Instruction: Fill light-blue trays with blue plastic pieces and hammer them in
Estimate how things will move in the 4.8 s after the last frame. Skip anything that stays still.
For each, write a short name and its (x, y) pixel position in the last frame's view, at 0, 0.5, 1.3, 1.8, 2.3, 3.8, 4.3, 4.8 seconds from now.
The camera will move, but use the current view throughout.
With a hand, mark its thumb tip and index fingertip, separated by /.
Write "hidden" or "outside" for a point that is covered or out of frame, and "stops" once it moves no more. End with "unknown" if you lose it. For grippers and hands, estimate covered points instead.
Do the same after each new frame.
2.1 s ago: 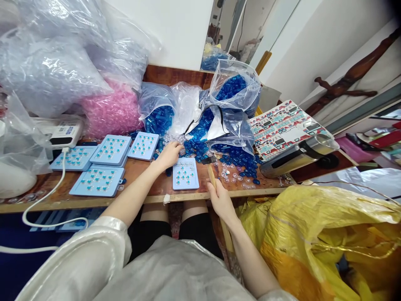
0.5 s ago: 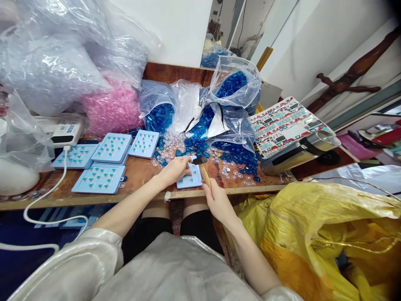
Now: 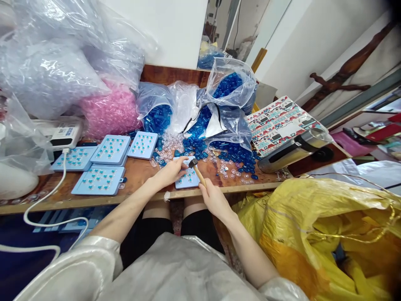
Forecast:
wooden-handled hammer: (202, 180) (210, 178) (211, 182) (199, 186) (204, 185) (200, 186) (204, 186) (207, 186)
left hand: (186, 172)/(190, 161) (171, 158)/(173, 157) (179, 178)/(180, 175) (179, 177)/(180, 175) (164, 158)/(169, 157) (185, 178)/(183, 171) (184, 177)/(184, 170) (165, 157)/(168, 157)
right hand: (202, 185)/(200, 186) (207, 181)/(207, 179) (208, 183)/(207, 180) (198, 191)/(196, 188) (203, 191)/(200, 186) (202, 191)/(199, 187) (202, 191)/(199, 185) (206, 191)/(203, 187)

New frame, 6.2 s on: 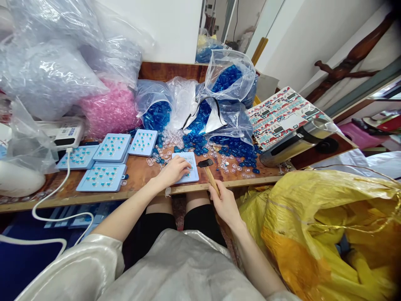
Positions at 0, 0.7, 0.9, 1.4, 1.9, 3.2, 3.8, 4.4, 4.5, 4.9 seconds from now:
wooden-handled hammer: (213, 182) (207, 183) (207, 178) (218, 178) (226, 179) (203, 178) (215, 181) (210, 184) (207, 184) (203, 181)
left hand: (189, 171)/(190, 169) (188, 170)/(188, 167) (187, 170)/(190, 163) (194, 169)/(199, 167) (214, 178)/(217, 177) (188, 169)/(191, 155) (172, 158)/(174, 156) (180, 176)/(177, 175) stops
right hand: (211, 187)/(208, 184) (206, 187)/(203, 183) (206, 184)/(203, 181) (215, 183)/(213, 181) (222, 183)/(219, 181) (204, 184)/(202, 179) (213, 185)/(209, 184) (207, 188)/(204, 186) (204, 189)/(201, 185) (200, 187)/(198, 182)

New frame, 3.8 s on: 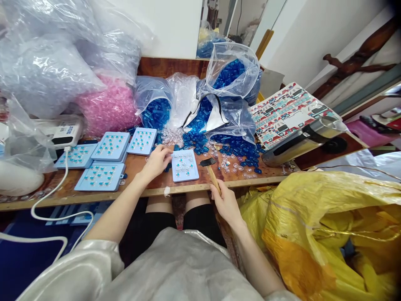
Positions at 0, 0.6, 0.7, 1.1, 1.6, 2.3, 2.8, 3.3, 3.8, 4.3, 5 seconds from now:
wooden-handled hammer: (215, 181) (210, 184) (206, 184) (202, 182) (211, 180) (216, 177) (227, 179) (225, 178) (225, 177) (226, 179) (223, 176)
left hand: (171, 157)/(173, 155) (179, 176)/(177, 175) (179, 176)/(177, 175) (180, 176)/(178, 174) (187, 170)/(188, 161) (187, 165)/(192, 154) (195, 152)/(198, 150) (166, 169)/(169, 167) (177, 165)/(182, 157) (193, 162)/(193, 162) (190, 164)/(192, 161)
right hand: (213, 186)/(209, 185) (207, 189)/(203, 186) (204, 190)/(200, 185) (200, 188)/(197, 183) (208, 184)/(206, 178) (214, 181)/(211, 178) (224, 181)/(220, 176) (222, 179)/(219, 176) (221, 179)/(219, 176) (222, 179)/(219, 176) (218, 179)/(214, 174)

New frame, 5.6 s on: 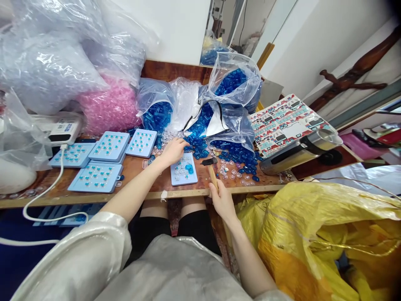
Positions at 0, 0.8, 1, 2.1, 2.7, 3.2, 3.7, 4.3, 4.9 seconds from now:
wooden-handled hammer: (214, 181) (213, 180) (213, 181) (211, 182) (205, 171) (203, 174) (210, 180) (212, 183) (206, 188)
left hand: (183, 149)/(190, 147) (157, 132)/(158, 129) (159, 131)/(162, 126) (177, 166)/(177, 164) (176, 165)/(176, 164) (164, 152)/(169, 146) (167, 153)/(169, 148) (186, 179)/(187, 177) (185, 178)/(186, 176)
right hand: (212, 185)/(208, 183) (211, 185)/(208, 183) (211, 185)/(208, 183) (210, 186)/(207, 185) (201, 174)/(198, 170) (201, 178)/(197, 174) (207, 183)/(204, 181) (209, 188)/(206, 182) (206, 194)/(203, 188)

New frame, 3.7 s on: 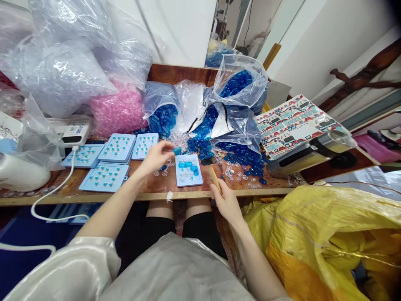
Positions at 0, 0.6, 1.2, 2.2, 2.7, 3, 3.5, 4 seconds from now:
wooden-handled hammer: (216, 181) (217, 184) (211, 190) (234, 190) (230, 190) (210, 183) (198, 179) (197, 181)
left hand: (173, 154)/(175, 149) (191, 180)/(193, 178) (191, 180)/(191, 177) (208, 154)/(211, 152) (183, 169)/(182, 168) (182, 169)/(180, 169) stops
right hand: (213, 184)/(209, 182) (215, 189)/(212, 184) (212, 195)/(209, 190) (231, 186)/(227, 184) (227, 189)/(223, 186) (208, 187)/(204, 181) (196, 185)/(196, 182) (197, 186)/(197, 183)

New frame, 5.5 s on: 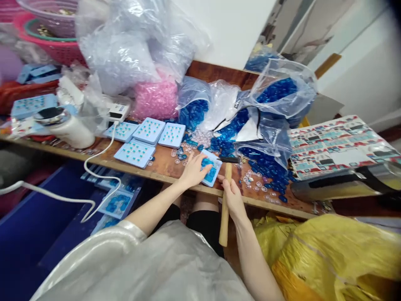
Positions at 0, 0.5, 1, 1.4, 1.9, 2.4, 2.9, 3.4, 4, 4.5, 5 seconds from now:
wooden-handled hammer: (227, 188) (229, 191) (226, 188) (226, 188) (228, 186) (236, 193) (236, 194) (237, 193) (227, 175) (224, 168) (231, 174)
light-blue tray: (209, 168) (130, 232) (107, 229) (87, 227) hidden hidden hidden hidden hidden hidden hidden
light-blue tray: (172, 135) (172, 135) (172, 135) (172, 135) (188, 138) (209, 170) stops
left hand: (210, 167)/(208, 158) (127, 223)/(142, 201) unknown
right hand: (223, 178)/(218, 176) (227, 181)/(222, 179) (221, 183)/(218, 180) (221, 182)/(217, 180) (225, 181)/(221, 179) (241, 181)/(236, 179) (241, 182)/(236, 180) (240, 182)/(236, 179) (226, 178)/(223, 171) (224, 173)/(222, 162) (232, 179)/(229, 168)

